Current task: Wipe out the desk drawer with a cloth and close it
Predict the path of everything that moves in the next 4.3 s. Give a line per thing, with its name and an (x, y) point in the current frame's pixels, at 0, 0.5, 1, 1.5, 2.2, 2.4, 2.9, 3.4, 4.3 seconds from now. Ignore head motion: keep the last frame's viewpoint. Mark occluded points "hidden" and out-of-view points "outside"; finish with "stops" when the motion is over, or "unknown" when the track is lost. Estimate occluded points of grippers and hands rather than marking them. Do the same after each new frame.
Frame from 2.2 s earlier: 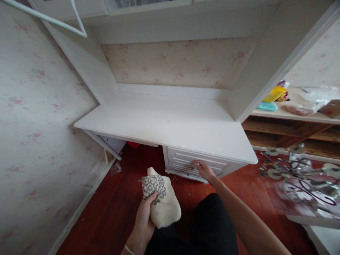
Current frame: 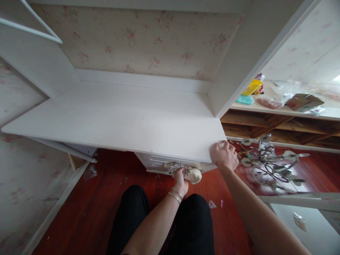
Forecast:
cream patterned cloth: hidden (149, 166) (190, 171) (195, 173) (153, 165) (161, 166) (206, 173) (163, 169) (110, 124)

